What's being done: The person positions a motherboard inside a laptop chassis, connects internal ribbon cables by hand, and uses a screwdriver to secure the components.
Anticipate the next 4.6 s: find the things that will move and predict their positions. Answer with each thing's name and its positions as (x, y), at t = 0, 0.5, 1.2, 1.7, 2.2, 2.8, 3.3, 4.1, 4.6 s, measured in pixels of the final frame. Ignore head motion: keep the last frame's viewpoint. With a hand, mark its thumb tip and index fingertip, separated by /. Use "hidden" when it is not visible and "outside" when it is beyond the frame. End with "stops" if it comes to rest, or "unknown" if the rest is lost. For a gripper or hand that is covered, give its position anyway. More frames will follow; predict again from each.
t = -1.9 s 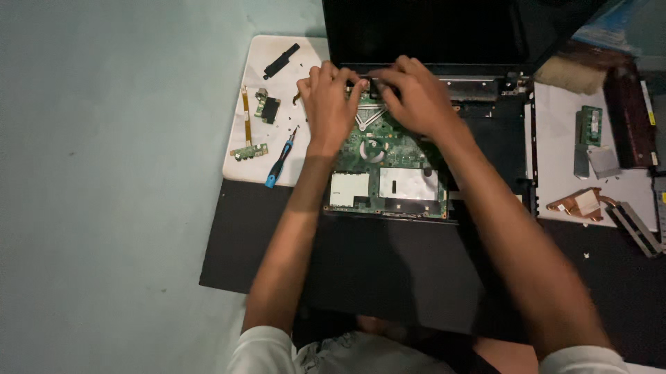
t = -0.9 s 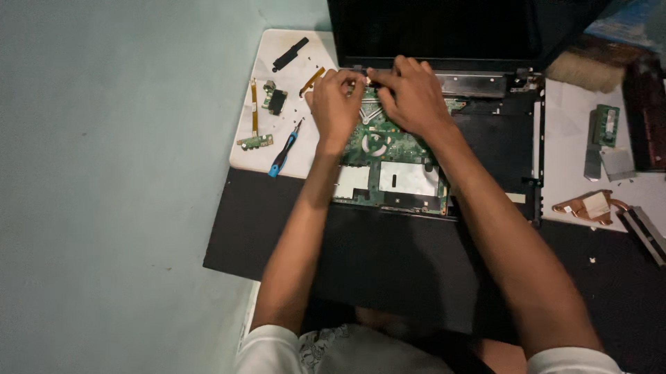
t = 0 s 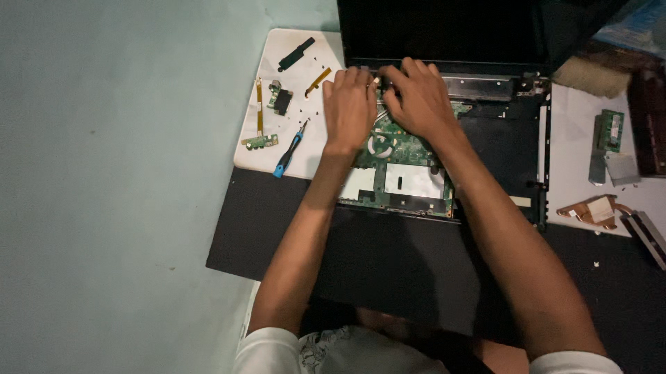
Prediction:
black cable with small white connector: (377, 80) (377, 81) (377, 83) hidden hidden (377, 81) (376, 82) (373, 81) (354, 79)
left hand: (374, 83)/(369, 70) (372, 84)/(369, 81) (377, 82)/(372, 78) (382, 80)/(377, 69) (383, 80)/(379, 75) (371, 85)/(367, 81) (371, 85)/(373, 81) (353, 79)/(353, 80) (353, 80)/(350, 80)
right hand: (389, 91)/(382, 72) (388, 93)/(388, 77) (388, 89)/(384, 77) (400, 90)/(396, 74) (398, 88)/(394, 74) (396, 87)/(385, 70) (394, 88)/(376, 74) (394, 88)/(379, 71) (359, 84)/(352, 75)

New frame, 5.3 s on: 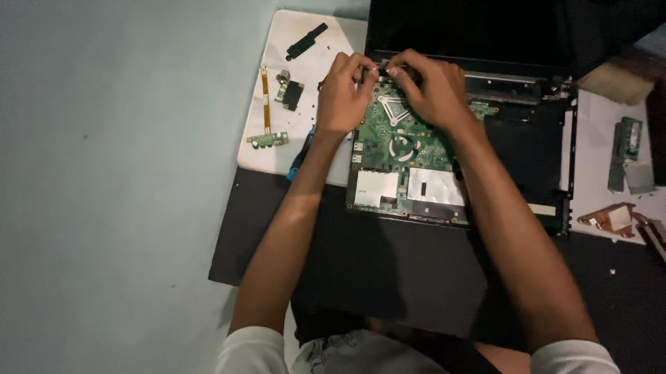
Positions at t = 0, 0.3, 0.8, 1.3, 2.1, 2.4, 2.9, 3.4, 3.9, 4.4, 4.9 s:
black cable with small white connector: (383, 71) (385, 73) (396, 76) (398, 78) (398, 77) (397, 77) stops
left hand: (374, 70)/(373, 72) (373, 70)/(373, 71) (383, 75)/(385, 70) (388, 73)/(391, 73) (380, 70)/(382, 74) (386, 73)/(383, 71) (373, 78)/(387, 72) (384, 70)/(388, 75) (388, 70)/(386, 61) (387, 69)/(389, 62) (387, 69)/(390, 65)
right hand: (393, 69)/(389, 69) (398, 73)/(396, 75) (405, 66)/(397, 60) (411, 65)/(401, 60) (412, 65)/(402, 61) (410, 65)/(402, 60) (411, 75)/(396, 75) (410, 78)/(397, 76) (409, 80)/(394, 73) (399, 79)/(389, 70) (403, 81)/(389, 74)

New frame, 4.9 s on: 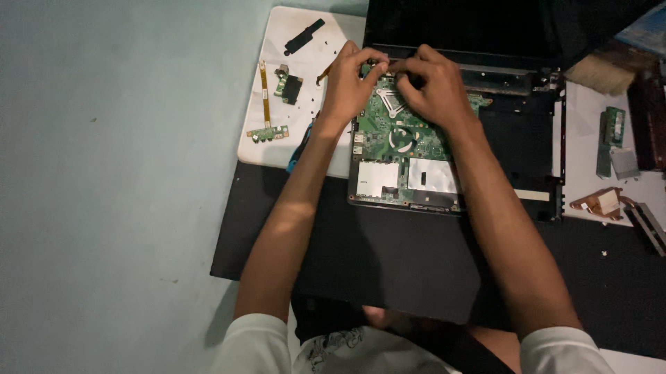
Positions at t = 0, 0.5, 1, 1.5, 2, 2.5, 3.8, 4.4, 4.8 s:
left hand: (386, 62)/(388, 59) (385, 62)/(385, 60) (383, 65)/(383, 61) (383, 62)/(384, 64) (383, 76)/(383, 72) stops

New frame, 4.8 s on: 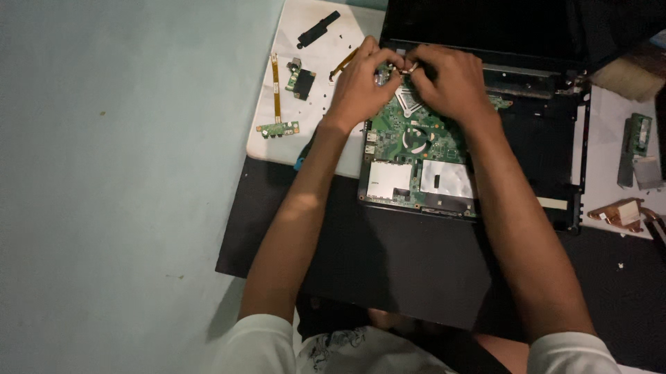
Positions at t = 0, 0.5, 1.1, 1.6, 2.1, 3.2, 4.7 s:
left hand: (398, 73)/(401, 66) (395, 71)/(402, 66) (397, 73)/(401, 65) (401, 62)/(406, 64) (403, 58)/(409, 53) (397, 68)/(401, 64) (402, 65)/(406, 62)
right hand: (418, 70)/(406, 62) (420, 73)/(408, 66) (436, 61)/(430, 49) (433, 64)/(427, 51) (432, 62)/(428, 51) (421, 74)/(412, 67) (426, 64)/(408, 63)

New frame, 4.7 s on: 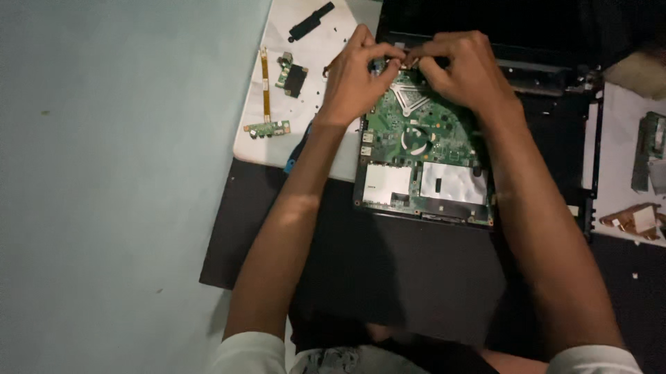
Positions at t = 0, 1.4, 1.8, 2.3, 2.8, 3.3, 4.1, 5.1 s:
right hand: (425, 57)/(405, 56) (421, 69)/(404, 60) (422, 68)/(405, 61) (420, 76)/(403, 63) (415, 74)/(408, 63) (422, 74)/(405, 57) (425, 78)/(404, 60) (423, 83)/(405, 62)

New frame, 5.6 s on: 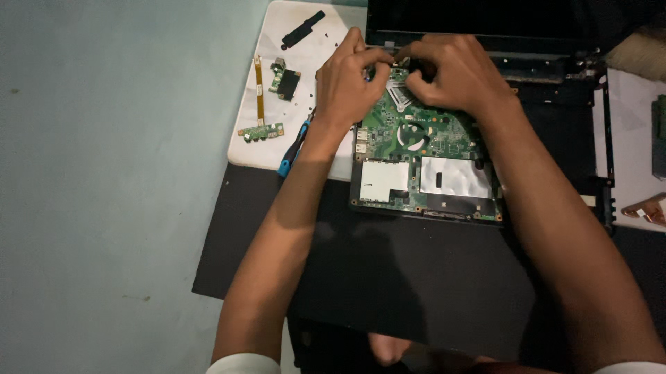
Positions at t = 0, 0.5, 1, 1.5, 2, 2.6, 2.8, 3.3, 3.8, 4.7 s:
black cable with small white connector: (399, 61) (399, 62) (401, 61) (403, 60) (402, 60) (402, 59) (400, 59) (404, 58) (388, 58) (384, 56)
left hand: (384, 60)/(390, 62) (386, 65)/(389, 61) (386, 64)/(387, 60) (387, 63)/(390, 62) (387, 61)/(391, 58) (387, 59)/(388, 60) (387, 59)/(383, 59) (351, 39)/(363, 43) (380, 56)/(383, 56) (373, 51)/(380, 42)
right hand: (416, 76)/(399, 59) (415, 77)/(398, 57) (412, 71)/(397, 55) (416, 71)/(397, 55) (418, 73)/(399, 56) (418, 76)/(396, 54) (414, 73)/(395, 56) (422, 74)/(412, 46) (400, 61)/(387, 44) (394, 61)/(392, 52)

